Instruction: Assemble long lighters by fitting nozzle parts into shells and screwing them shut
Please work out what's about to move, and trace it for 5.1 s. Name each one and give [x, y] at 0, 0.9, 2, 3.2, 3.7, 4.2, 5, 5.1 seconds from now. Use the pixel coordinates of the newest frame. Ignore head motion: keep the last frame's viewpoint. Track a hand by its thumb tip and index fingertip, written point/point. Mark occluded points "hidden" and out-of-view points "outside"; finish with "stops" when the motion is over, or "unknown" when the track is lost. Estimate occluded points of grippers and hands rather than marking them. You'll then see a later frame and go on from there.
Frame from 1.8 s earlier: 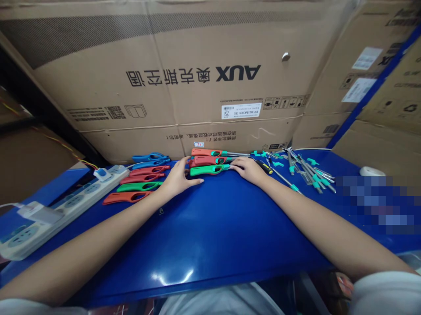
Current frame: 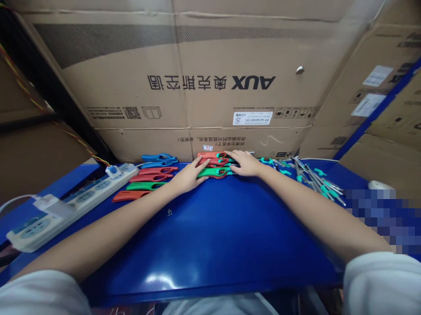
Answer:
red lighter shell half (base): [149, 179] [149, 179] [149, 179] [149, 179] [152, 178] [156, 177] [226, 208] [227, 208]
red lighter shell half (cover): [153, 174] [153, 174] [153, 174] [153, 174] [155, 174] [158, 174] [226, 205] [228, 205]
left hand: [208, 177]/[209, 160] [210, 176]/[210, 161] [209, 172]/[206, 160] [205, 166]/[200, 154] [178, 168]/[177, 166] [164, 180]/[158, 182] [234, 218]/[232, 221] [237, 221]/[238, 218]
right hand: [231, 166]/[224, 153] [225, 166]/[220, 163] [216, 179]/[217, 177] [224, 178]/[222, 170] [234, 183]/[234, 181] [237, 192]/[242, 195] [241, 215]/[231, 206] [244, 217]/[234, 209]

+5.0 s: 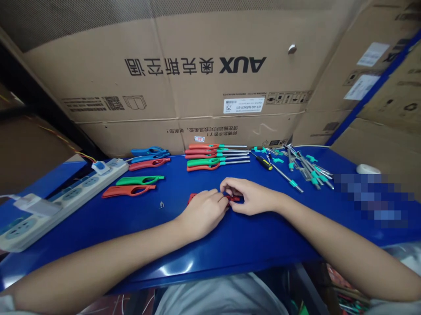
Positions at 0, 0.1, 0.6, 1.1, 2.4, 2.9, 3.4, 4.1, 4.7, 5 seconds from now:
red lighter shell half (base): [217, 199] [218, 198] [214, 200] [214, 197] [224, 208] [213, 206] stops
red lighter shell half (cover): [217, 195] [218, 195] [214, 195] [214, 192] [205, 189] stops
metal nozzle tube with wires: hidden hidden hidden hidden [287, 174] [284, 164] [243, 172] [243, 197] stops
left hand: [226, 207]/[224, 210] [229, 210]/[230, 207] [206, 206]/[207, 187] [210, 204]/[209, 186] [215, 215]/[215, 208] [204, 212]/[205, 206] [209, 193]/[204, 167] [207, 192]/[208, 191] [207, 203]/[212, 204] [208, 204]/[212, 205]
right hand: [233, 204]/[222, 196] [236, 205]/[225, 199] [232, 205]/[235, 202] [235, 198]/[236, 197] [279, 172]/[282, 171] [279, 160]/[279, 162] [243, 176]/[242, 177] [237, 200]/[235, 203] [239, 203]/[241, 205] [239, 199]/[245, 204]

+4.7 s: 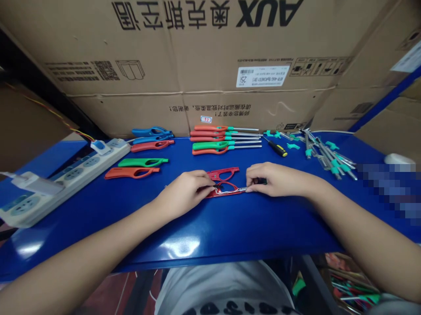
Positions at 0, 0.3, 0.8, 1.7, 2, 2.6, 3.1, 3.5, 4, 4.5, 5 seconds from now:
left hand: [214, 188]/[219, 190] [215, 190]/[219, 191] [214, 185]/[215, 186] [212, 184]/[216, 187] [213, 186]/[216, 189] [213, 191]/[213, 195] [206, 195]/[215, 187] [214, 196]/[223, 188] [209, 193]/[227, 186] [209, 196]/[229, 193] [211, 195]/[228, 194]
right hand: [249, 190]/[251, 192] [249, 186]/[255, 192] [243, 192]/[239, 187] [227, 198]/[222, 194] [226, 189]/[227, 189] [230, 183]/[233, 182] [236, 204]/[232, 199] [236, 192]/[243, 194] [239, 197]/[243, 198] [239, 193]/[236, 193] [237, 192]/[233, 192]

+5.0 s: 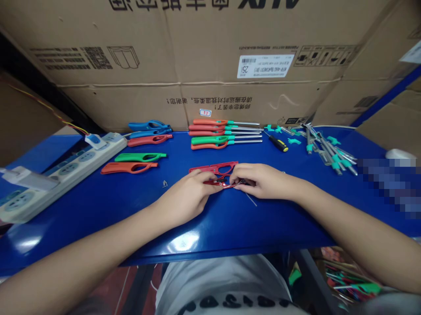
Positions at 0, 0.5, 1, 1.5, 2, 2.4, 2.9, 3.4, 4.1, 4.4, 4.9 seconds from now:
red lighter shell half (base): [218, 184] [222, 183] [221, 183] [222, 183] [223, 182] [225, 181] [227, 181] [226, 183] [226, 183] [226, 183] [223, 185]
metal nozzle tube with wires: [253, 181] [257, 179] [257, 178] [256, 178] [259, 177] [262, 179] [265, 180] [263, 180] [263, 181] [263, 181] [258, 182]
teal plastic trigger: hidden hidden hidden hidden hidden [292, 141] [291, 142] [270, 139] [247, 163] [246, 162] [238, 158]
left hand: [211, 190]/[227, 189] [208, 193]/[226, 188] [211, 195]/[224, 188] [211, 196]/[224, 187] [210, 192]/[226, 188] [209, 190]/[227, 186] [214, 191]/[229, 186] [216, 192]/[227, 188] [218, 190]/[227, 185] [218, 190]/[227, 184] [216, 190]/[227, 178]
right hand: [237, 187]/[232, 188] [236, 187]/[230, 188] [233, 188]/[229, 187] [234, 188]/[230, 188] [238, 177]/[238, 175] [297, 141]/[285, 133] [297, 146]/[295, 143] [267, 145]/[265, 143] [252, 172]/[254, 163] [250, 168]/[255, 166] [245, 163]/[246, 165]

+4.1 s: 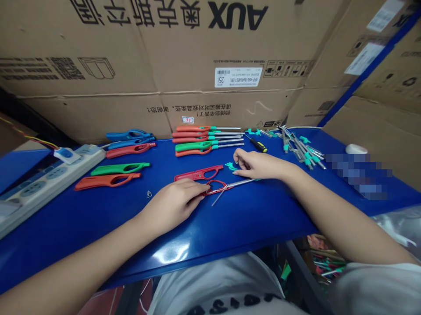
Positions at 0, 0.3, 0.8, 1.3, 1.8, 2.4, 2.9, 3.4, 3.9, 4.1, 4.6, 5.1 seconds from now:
red lighter shell half (base): [211, 187] [211, 188] [208, 190] [206, 190] [202, 191] stops
teal plastic trigger: [231, 166] [230, 165] [222, 163] [214, 185] [212, 187] [211, 188] [212, 187] [212, 187] [212, 189] [213, 191] stops
left hand: [203, 196]/[212, 189] [204, 196]/[213, 188] [202, 195]/[212, 182] [203, 195]/[209, 187] [203, 195]/[208, 188] [203, 196]/[207, 189] [204, 196]/[210, 183] [203, 195]/[209, 180] [206, 197]/[210, 185] [209, 193]/[209, 189] [210, 193]/[209, 192] [210, 194]/[208, 193]
right hand: [235, 174]/[237, 165] [234, 170]/[238, 169] [228, 167]/[229, 168] [222, 184]/[222, 187] [219, 187]/[220, 189] [219, 189]/[221, 192] [224, 189]/[222, 191] [222, 188]/[221, 190] [217, 196]/[215, 183] [218, 197]/[213, 183] [219, 196]/[210, 185] [220, 196]/[209, 186]

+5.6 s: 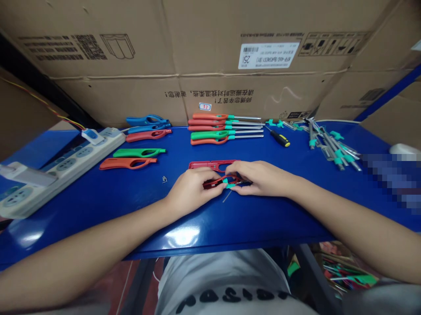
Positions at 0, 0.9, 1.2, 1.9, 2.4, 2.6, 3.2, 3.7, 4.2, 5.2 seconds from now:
metal nozzle tube with wires: hidden hidden hidden hidden hidden hidden [255, 175] [259, 182] [258, 181] [256, 180]
left hand: [224, 185]/[223, 184] [225, 185]/[224, 176] [220, 185]/[221, 178] [218, 187]/[219, 179] [224, 186]/[221, 171] [225, 183]/[222, 177] [223, 179]/[222, 176] [224, 183]/[226, 175] [220, 187]/[228, 179] [221, 191]/[227, 187]
right hand: [234, 188]/[226, 178] [231, 189]/[229, 182] [233, 186]/[231, 181] [232, 185]/[227, 179] [231, 184]/[230, 181] [230, 185]/[231, 181] [243, 180]/[240, 179] [249, 188]/[256, 187] [246, 186]/[243, 181] [242, 184]/[240, 185]

